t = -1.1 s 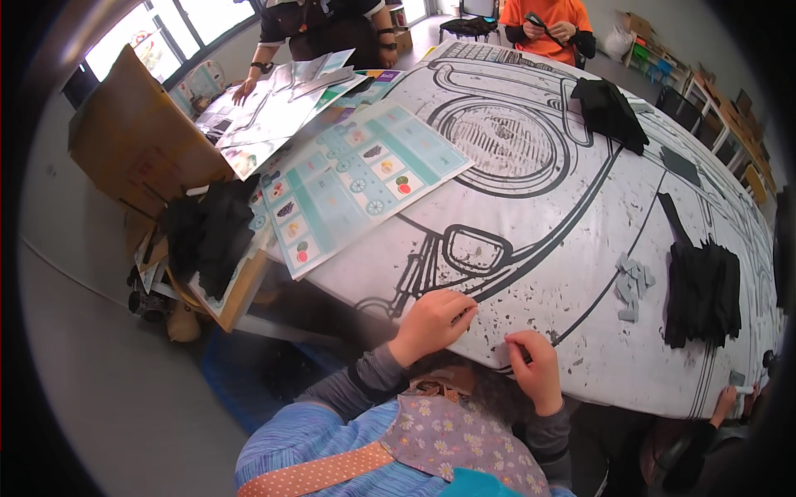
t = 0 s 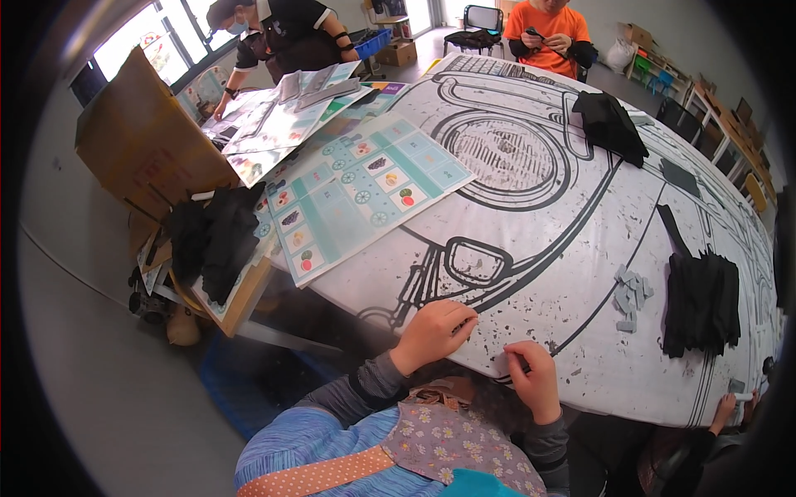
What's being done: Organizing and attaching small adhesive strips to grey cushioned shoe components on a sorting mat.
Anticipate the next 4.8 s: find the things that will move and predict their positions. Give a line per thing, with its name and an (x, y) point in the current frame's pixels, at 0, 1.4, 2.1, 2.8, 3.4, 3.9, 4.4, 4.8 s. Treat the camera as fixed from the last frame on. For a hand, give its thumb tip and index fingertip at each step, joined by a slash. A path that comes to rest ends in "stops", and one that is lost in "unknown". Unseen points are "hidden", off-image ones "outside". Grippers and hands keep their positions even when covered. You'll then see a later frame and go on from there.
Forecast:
grey cushioned pad: hidden hidden hidden (278, 122) (278, 122) (278, 122) (259, 122) (255, 121)
right hand: (513, 359)/(510, 350) (513, 360)/(511, 353) (513, 357)/(511, 350) (512, 357)/(510, 350) (512, 358)/(510, 351) (514, 354)/(511, 347) (485, 344)/(481, 332) (413, 267)/(407, 267)

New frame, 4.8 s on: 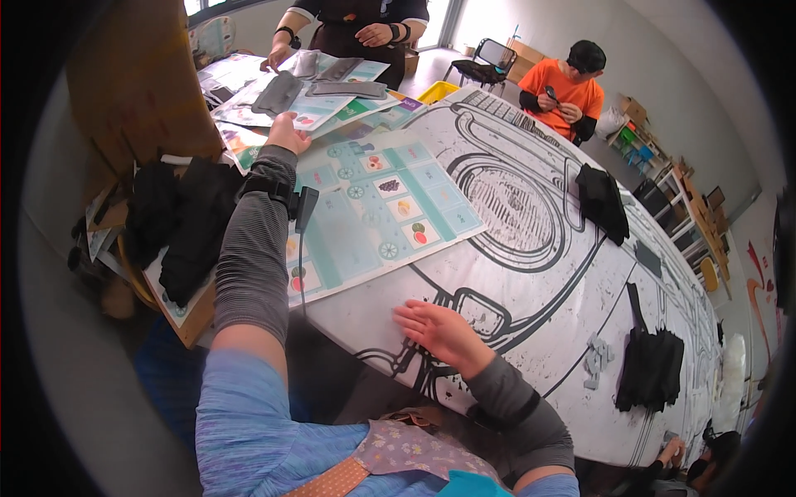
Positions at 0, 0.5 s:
laminated fruit chart sheet: (298, 96) (317, 95)
grey cushioned pad: (277, 93) (293, 92)
left hand: (294, 112)/(299, 123) (301, 111)/(312, 112)
right hand: (419, 310)/(405, 304) (397, 263)/(388, 266)

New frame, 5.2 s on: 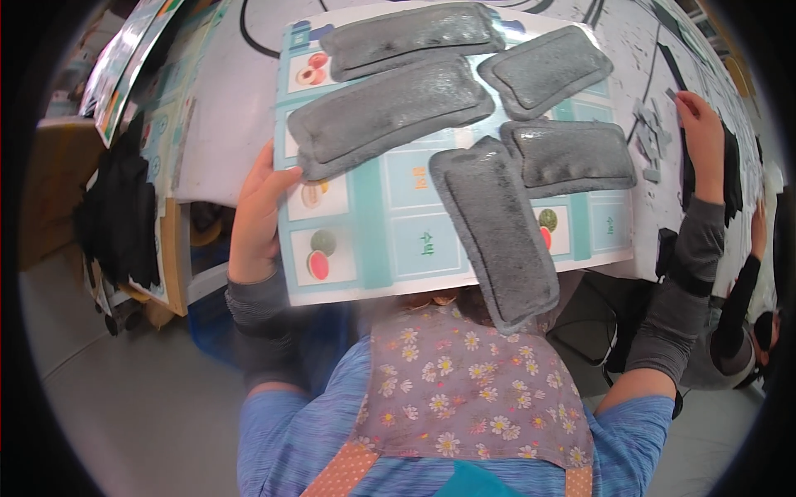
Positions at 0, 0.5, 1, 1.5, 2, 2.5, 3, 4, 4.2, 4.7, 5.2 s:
grey cushioned pad: (389, 114) (389, 127) stops
grey cushioned pad: (410, 39) (404, 43) (403, 47) (397, 45) (394, 46) (395, 45) (394, 45) (396, 44) (389, 44) (400, 43) (401, 44)
grey cushioned pad: (545, 71) (541, 69) (527, 83) (529, 83) (539, 85) (549, 72) (549, 72) (559, 61) (553, 61) (565, 69) (545, 70)
grey cushioned pad: (567, 157) (567, 155) (563, 158) (556, 158) (551, 160) (551, 159) (548, 160) (547, 158) (541, 158) (544, 162) (568, 156)
small grey adhesive strip: (672, 96) (581, 81) (511, 71) (472, 49) (455, 71) (453, 73) (453, 74) (451, 79) stops
left hand: (295, 170)/(303, 132) (301, 195)/(281, 146) (303, 206)/(283, 144) (298, 200)/(280, 143) (297, 204)/(278, 145) (298, 204)/(278, 143) (297, 206)/(278, 146) (308, 201)/(285, 141) (301, 204)/(280, 144) stops
right hand: (677, 100)/(678, 95) (596, 89)/(594, 81) (525, 64)/(522, 59) (481, 37)/(483, 40) (460, 61)/(460, 61) (463, 66)/(465, 65) (461, 66)/(461, 62) (457, 77)/(478, 66) (447, 76)/(468, 66) (451, 79)/(476, 65) (663, 155)/(669, 149)

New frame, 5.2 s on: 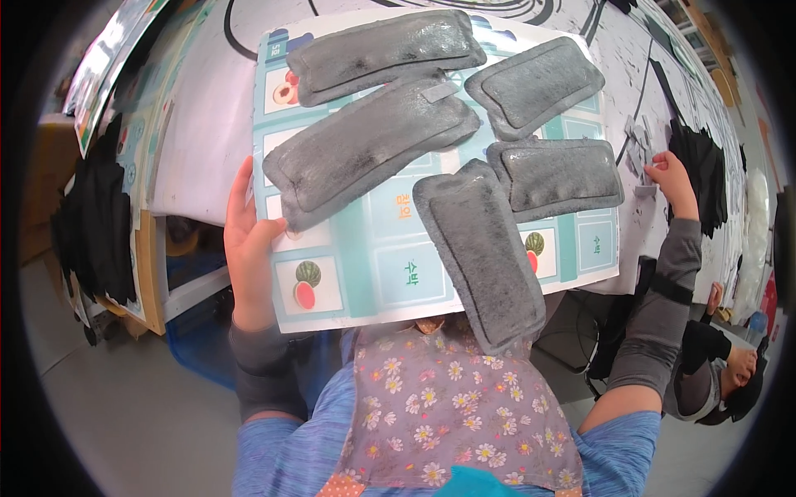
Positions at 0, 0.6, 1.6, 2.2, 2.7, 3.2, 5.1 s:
laminated fruit chart sheet: (429, 168) (423, 167) (427, 164) (425, 163) (426, 158) (434, 161) (451, 181)
grey cushioned pad: (368, 147) (360, 152) (350, 172) (343, 159) (360, 148) (380, 118) (718, 190)
grey cushioned pad: (480, 253) (489, 247) (517, 265) (517, 276) (492, 236) (496, 239) (447, 250)
grey cushioned pad: (386, 55) (376, 57) (388, 50) (387, 51) (387, 52) (368, 52) (384, 64)
grey cushioned pad: (535, 86) (520, 87) (529, 84) (526, 88) (528, 88) (521, 118) (541, 93)
small grey adhesive strip: (647, 170) (554, 43) (294, 179) (278, 182) hidden hidden hidden
left hand: (275, 223)/(259, 159) (282, 225)/(257, 164) (297, 216)/(270, 152) (295, 209)/(267, 149) (293, 203)/(265, 149) (292, 194)/(263, 151) (246, 167)/(243, 163)
right hand: (646, 167)/(652, 161) (573, 54)/(557, 38) (302, 165)/(310, 150) (317, 224)/(298, 183) (280, 185)/(262, 164) (380, 94)/(375, 40) unknown

